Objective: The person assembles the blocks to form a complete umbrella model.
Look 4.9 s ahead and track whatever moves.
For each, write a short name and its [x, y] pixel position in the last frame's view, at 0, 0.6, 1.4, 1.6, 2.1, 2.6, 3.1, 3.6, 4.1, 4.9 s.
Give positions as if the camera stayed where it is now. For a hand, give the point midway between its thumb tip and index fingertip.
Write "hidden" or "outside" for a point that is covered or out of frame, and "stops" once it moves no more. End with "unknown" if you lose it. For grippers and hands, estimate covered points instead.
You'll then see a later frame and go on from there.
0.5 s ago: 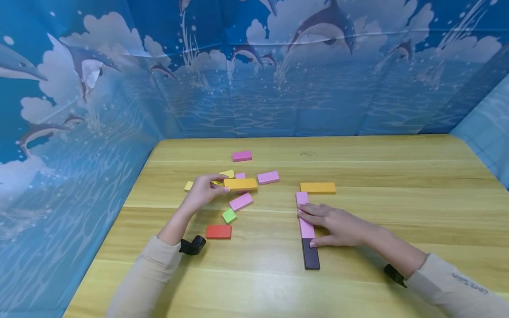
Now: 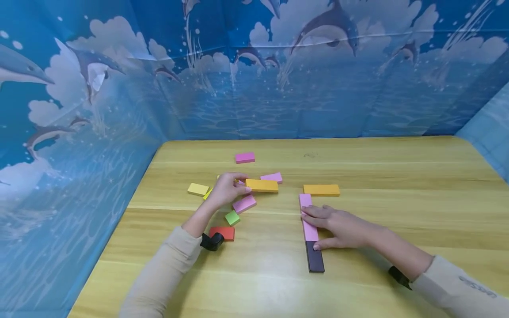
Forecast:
long orange block: [262, 185] [275, 185] [285, 189] stops
left hand: [258, 184] [273, 184] [282, 189] [284, 189] [284, 188] [283, 188] [284, 190] [299, 204] [325, 226] [328, 228]

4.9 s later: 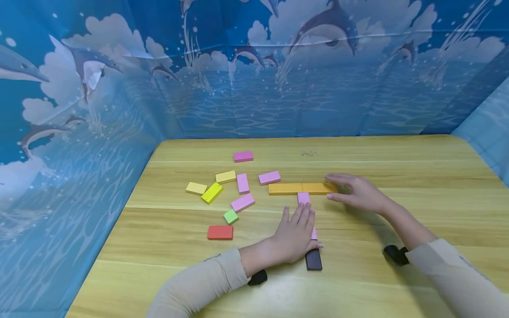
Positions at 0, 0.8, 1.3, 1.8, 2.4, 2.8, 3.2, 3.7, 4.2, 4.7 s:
light pink block: [270, 178] [270, 178] [270, 178] [268, 178] [275, 174] [285, 171] [301, 167] [329, 171] [337, 176] [337, 178]
right hand: [334, 186] [316, 173] [293, 171] [280, 175] [286, 174] [296, 171] [313, 167] [338, 171] [347, 177] [349, 181]

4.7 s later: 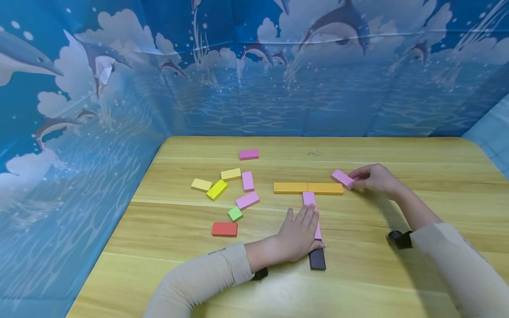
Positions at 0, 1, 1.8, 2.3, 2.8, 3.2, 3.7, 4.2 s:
right hand: [355, 181] [354, 181] [354, 181] [353, 174] [333, 163] [315, 161] [294, 161] [271, 165]

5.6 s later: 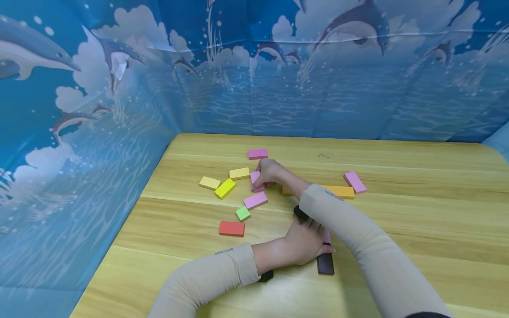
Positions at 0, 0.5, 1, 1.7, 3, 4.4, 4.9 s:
light pink block: [257, 181] [259, 177] [268, 172] [289, 163] [329, 160] [339, 163] [340, 163]
right hand: [263, 181] [268, 180] [280, 175] [300, 165] [340, 164] [349, 167] [351, 169]

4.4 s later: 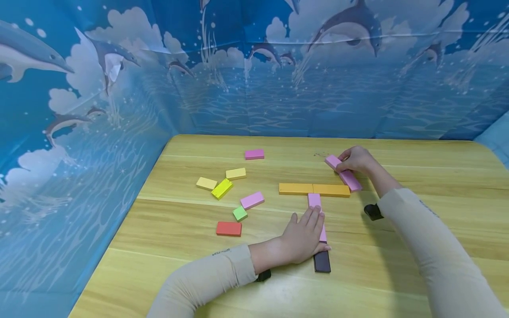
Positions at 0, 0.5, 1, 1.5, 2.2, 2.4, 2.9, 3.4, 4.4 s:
magenta block: [254, 154] [254, 154] [254, 154] [254, 154] [254, 154] [254, 154] [254, 154] [254, 154] [284, 149]
right hand: [344, 166] [346, 168] [346, 167] [341, 157] [301, 148] [288, 149] [268, 152] [267, 156] [296, 150]

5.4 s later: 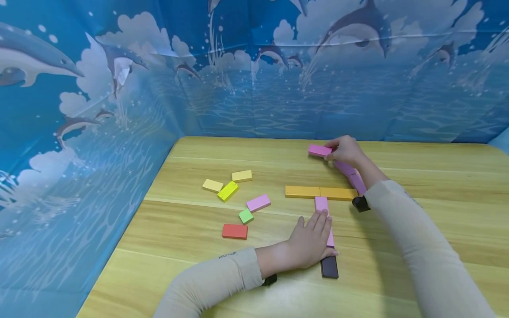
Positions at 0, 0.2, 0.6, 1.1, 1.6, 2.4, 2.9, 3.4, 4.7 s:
right hand: [332, 152] [335, 153] [337, 153] [337, 155] [337, 155] [337, 156] [338, 156] [338, 155] [342, 148]

